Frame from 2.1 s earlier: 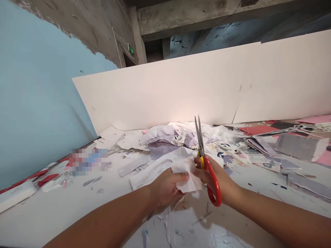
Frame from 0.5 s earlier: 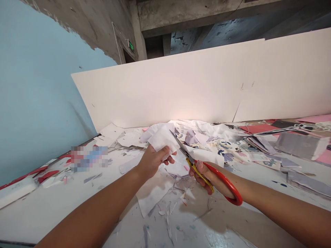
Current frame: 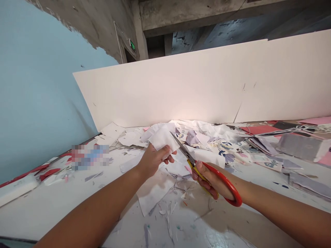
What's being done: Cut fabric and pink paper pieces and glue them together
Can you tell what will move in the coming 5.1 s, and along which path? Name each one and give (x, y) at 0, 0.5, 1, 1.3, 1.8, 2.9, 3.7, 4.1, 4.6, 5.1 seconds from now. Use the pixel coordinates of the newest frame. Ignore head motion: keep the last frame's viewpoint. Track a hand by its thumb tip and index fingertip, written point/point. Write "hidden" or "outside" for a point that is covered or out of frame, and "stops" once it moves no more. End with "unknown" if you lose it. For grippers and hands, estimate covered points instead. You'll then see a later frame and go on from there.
left hand: (171, 145)/(172, 149) (169, 145)/(170, 148) (168, 145)/(168, 147) (168, 145)/(167, 147) (169, 147)/(168, 148) (174, 153)/(173, 155) (174, 153)/(173, 155) (174, 153)/(173, 155) (173, 153)/(171, 150) (174, 155)/(174, 157)
right hand: (197, 160)/(198, 181) (194, 162)/(199, 183) (191, 165)/(199, 184) (191, 165)/(200, 183) (196, 161)/(194, 180) (196, 160)/(196, 181) (194, 163)/(202, 182) (192, 165)/(208, 188) (196, 163)/(197, 186) (198, 165)/(199, 186)

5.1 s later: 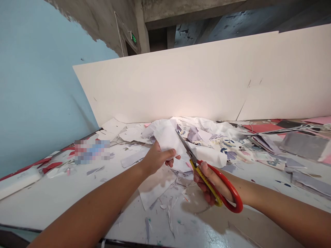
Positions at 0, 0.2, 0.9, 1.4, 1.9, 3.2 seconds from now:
left hand: (176, 151)/(176, 153) (177, 151)/(177, 153) (178, 154)/(178, 156) (180, 156)/(180, 159) (180, 158)/(180, 161) (179, 157)/(177, 155)

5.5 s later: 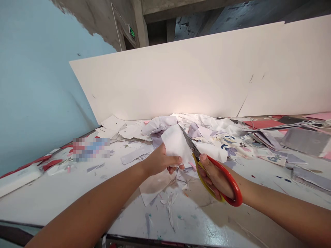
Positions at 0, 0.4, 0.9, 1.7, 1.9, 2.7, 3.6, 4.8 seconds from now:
red and yellow scissors: (205, 164) (205, 163) (205, 164) (206, 162) (208, 154) hidden (207, 166) (207, 166)
purple floral fabric piece with white backing: (176, 143) (175, 143) (177, 144) (180, 148) (178, 147) (176, 171) (134, 151) (133, 151)
left hand: (184, 160)/(183, 159) (184, 159)/(184, 159) (185, 161)/(184, 160) (187, 164)/(185, 158) (184, 161)/(184, 157) (172, 171)/(176, 172) (126, 153)/(123, 152) (125, 159)/(121, 155)

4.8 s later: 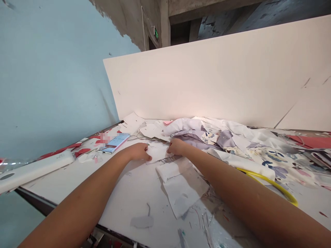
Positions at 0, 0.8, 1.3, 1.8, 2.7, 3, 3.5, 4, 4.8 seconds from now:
red and yellow scissors: (256, 180) (256, 180) (256, 180) (256, 180) (256, 180) (256, 180) (256, 180) (256, 180) (263, 182)
purple floral fabric piece with white backing: (158, 152) (167, 143) (184, 147) (198, 151) (221, 172) (229, 163) (206, 163) (205, 158) (197, 151)
left hand: (150, 159)/(145, 154) (157, 143)/(152, 135) (173, 149)/(166, 136) (184, 156)/(180, 141) (209, 189)/(219, 194) (211, 167)/(202, 148) (213, 161)/(207, 153) (212, 164)/(205, 151) (207, 160)/(199, 157)

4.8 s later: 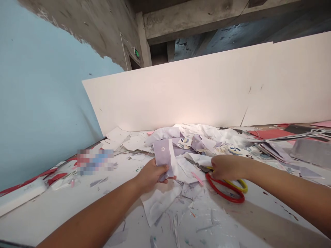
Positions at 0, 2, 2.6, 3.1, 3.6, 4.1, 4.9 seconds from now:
red and yellow scissors: (215, 176) hidden (249, 150) (210, 183) (204, 182) stops
purple floral fabric piece with white backing: (165, 158) (153, 154) (153, 153) (149, 148) stops
left hand: (172, 165)/(168, 163) (160, 158)/(156, 155) (161, 158)/(157, 155) (157, 152)/(155, 149) (162, 153)/(159, 151) stops

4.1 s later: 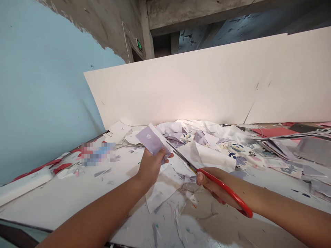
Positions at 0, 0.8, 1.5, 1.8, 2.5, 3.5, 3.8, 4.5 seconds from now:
purple floral fabric piece with white backing: (154, 142) (154, 142) (154, 143) (154, 143) (157, 145) (160, 146) stops
left hand: (165, 147)/(161, 145) (166, 148)/(161, 146) (167, 150)/(162, 147) (168, 150)/(162, 147) (171, 152)/(166, 150) (174, 155)/(169, 153) stops
right hand: (194, 176)/(210, 187) (193, 174)/(206, 188) (193, 171)/(207, 189) (195, 171)/(210, 189) (200, 171)/(202, 189) (198, 170)/(207, 190) (196, 172)/(210, 190) (193, 179)/(210, 190)

